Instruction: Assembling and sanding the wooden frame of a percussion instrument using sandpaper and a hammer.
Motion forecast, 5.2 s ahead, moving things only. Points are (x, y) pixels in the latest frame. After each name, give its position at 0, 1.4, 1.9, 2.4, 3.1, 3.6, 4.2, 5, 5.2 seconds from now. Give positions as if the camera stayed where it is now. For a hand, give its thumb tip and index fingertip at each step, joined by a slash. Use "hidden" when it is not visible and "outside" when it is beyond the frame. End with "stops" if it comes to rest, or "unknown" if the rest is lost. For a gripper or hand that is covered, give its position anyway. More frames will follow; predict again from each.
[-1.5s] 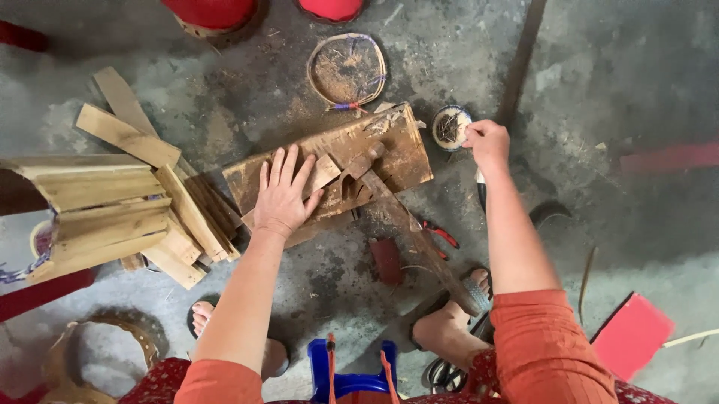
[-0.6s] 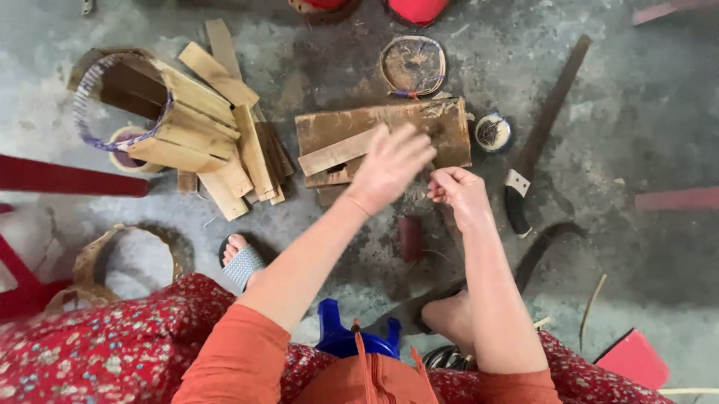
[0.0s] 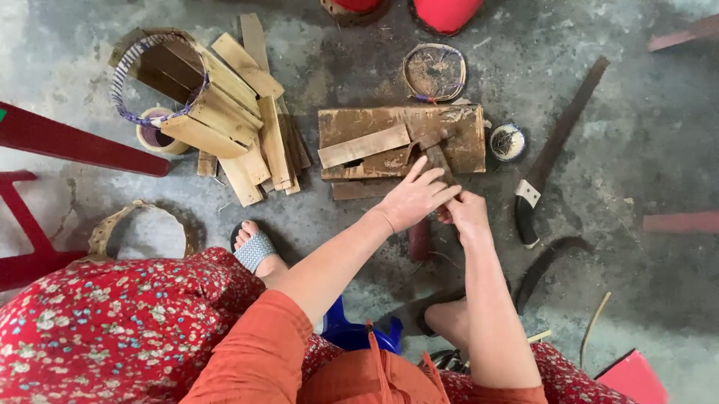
wooden-handled claw hammer: (443, 171) (445, 186) (438, 187) (433, 190) stops
flat wooden slat: (364, 146) (352, 151) stops
left hand: (442, 194)/(456, 187) (405, 133)/(403, 133) (408, 140)/(405, 136) (406, 136)/(402, 134) (397, 144)/(393, 143) stops
right hand: (444, 193)/(443, 200) (441, 196)/(455, 175) (417, 181)/(434, 164) (418, 181)/(427, 171) (410, 179)/(421, 168) (412, 176)/(423, 168) stops

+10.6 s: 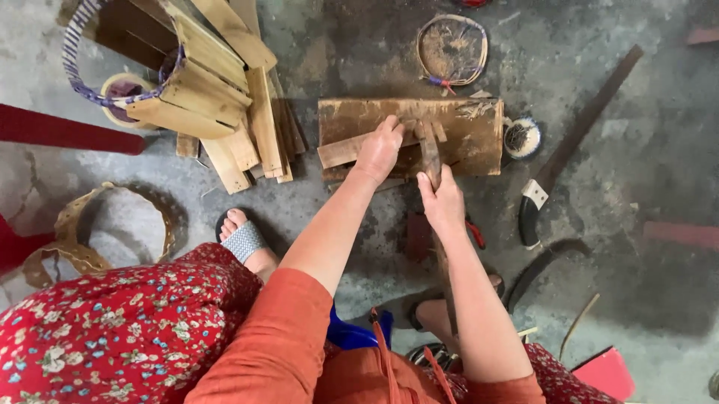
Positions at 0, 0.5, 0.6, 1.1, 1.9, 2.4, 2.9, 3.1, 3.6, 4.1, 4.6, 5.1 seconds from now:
wooden-handled claw hammer: (434, 180) (432, 180) (433, 181) (437, 180) (436, 178) (434, 180) (438, 178) (434, 176) (434, 172) (433, 177) (526, 199) (515, 229)
left hand: (399, 130)/(398, 134) (402, 128)/(399, 130) (403, 131)/(401, 135) (408, 131)/(405, 130) (409, 124)/(406, 123) (404, 130)/(398, 130) (402, 128)/(399, 132) (399, 130)/(398, 132) (399, 126)/(397, 126) (401, 124)/(399, 127) (335, 122)/(332, 121) (309, 134)/(305, 136)
right hand: (418, 175)/(435, 168) (418, 173)/(432, 167) (422, 171)/(431, 167) (421, 171)/(427, 170) (420, 170)/(427, 174) (421, 171)/(430, 170) (421, 172)/(441, 161) (417, 170)/(436, 160) (417, 169)/(438, 156) (414, 172)/(433, 161) (500, 183)/(518, 178) (492, 217)/(508, 207)

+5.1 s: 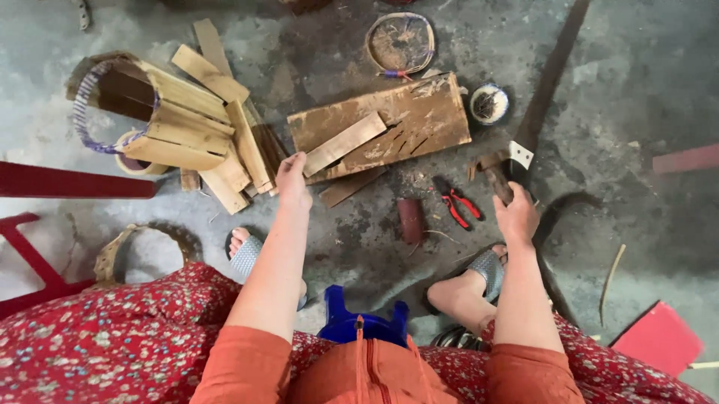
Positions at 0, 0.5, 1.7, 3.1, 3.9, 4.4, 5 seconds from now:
flat wooden slat: (343, 144) (346, 147) (321, 126) (351, 127) (271, 143) (226, 130) (226, 130)
wooden slatted drum frame: (154, 114) (154, 114) (154, 114) (154, 114) (154, 114) (161, 86) (150, 89)
folded red-and-white sandpaper: (411, 221) (411, 221) (411, 221) (411, 221) (411, 221) (410, 199) (420, 181)
left hand: (302, 151)/(300, 155) (302, 149)/(301, 162) (350, 135)/(332, 121) (339, 150)/(342, 121) (271, 146)/(238, 128) (162, 108)/(158, 95) (76, 50)/(55, 32)
right hand: (495, 197)/(509, 184) (480, 157)/(504, 147) (393, 127)/(390, 126) (461, 160)/(458, 154) (442, 171)/(439, 169) (400, 205)/(401, 169) (417, 165)/(421, 161)

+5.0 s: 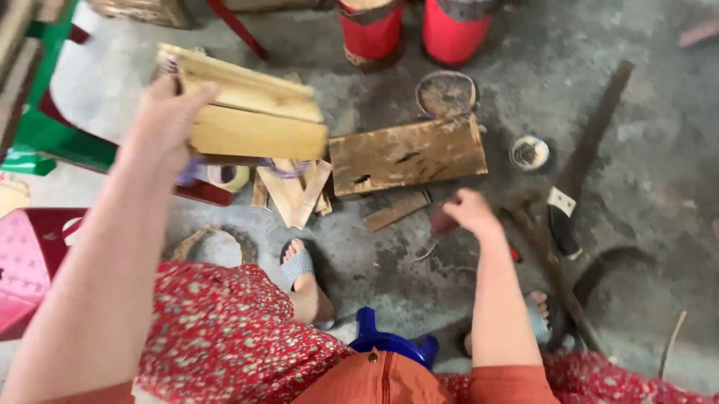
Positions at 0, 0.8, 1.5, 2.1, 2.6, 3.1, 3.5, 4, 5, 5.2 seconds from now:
wooden slatted drum frame: (247, 114) (369, 126) (372, 125) (385, 128) (385, 126) (387, 128) (393, 129) (396, 132) (374, 141) (370, 138)
folded red-and-white sandpaper: (445, 217) (436, 109) (436, 109) (452, 86) (430, 108) (457, 119) (466, 99) (432, 102) (429, 125) (425, 128)
left hand: (212, 89)/(202, 80) (355, 123)/(348, 116) (341, 117)/(341, 111) (363, 135)/(363, 124) (365, 123)/(361, 118) (358, 74)/(354, 109) (372, 108)/(359, 122) (381, 124)/(369, 123) (398, 136)/(388, 128) (380, 131)/(378, 133)
right hand: (449, 209)/(454, 206) (417, 139)/(414, 118) (419, 141)/(410, 122) (452, 118)/(448, 106) (413, 140)/(402, 123) (440, 153)/(432, 131) (460, 134)/(464, 121) (427, 137)/(419, 121) (423, 160)/(425, 141) (413, 157)/(413, 135)

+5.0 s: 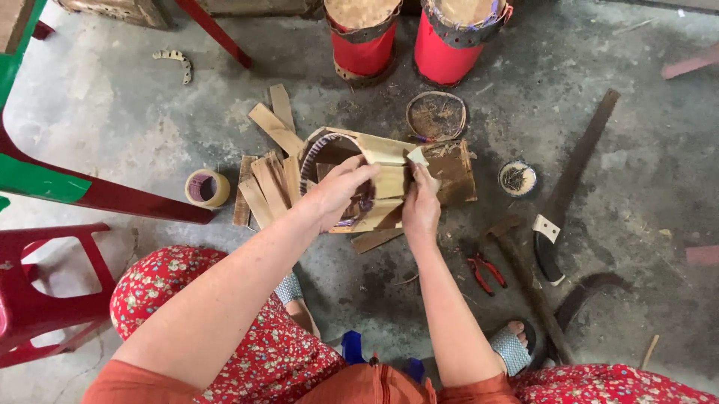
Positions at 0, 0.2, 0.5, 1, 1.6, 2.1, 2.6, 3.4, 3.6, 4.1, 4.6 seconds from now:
wooden slatted drum frame: (362, 180) (356, 177) (368, 168) (367, 169) (369, 168) (391, 160) (388, 160) (386, 179) (381, 180) (387, 176) (378, 170)
folded red-and-white sandpaper: (418, 160) (413, 167) (443, 148) (394, 167) (437, 165) (459, 161) (448, 162) (429, 165) (456, 165) (493, 152) (451, 152)
left hand: (386, 169)/(376, 157) (368, 162)/(366, 161) (369, 189)/(374, 166) (373, 206)/(381, 182) (370, 216)/(385, 186) (375, 196)/(367, 171) (380, 159)/(372, 144) (382, 183)/(377, 163) (381, 184)/(379, 166) (388, 198)/(388, 168) (386, 210)/(389, 179)
right hand: (412, 186)/(414, 166) (402, 184)/(402, 162) (441, 171)/(443, 151) (391, 184)/(379, 163) (437, 181)/(434, 163) (437, 176)/(435, 151) (423, 179)/(421, 154) (411, 180)/(402, 160) (430, 178)/(424, 159) (487, 176)/(490, 161) (434, 175)/(429, 160)

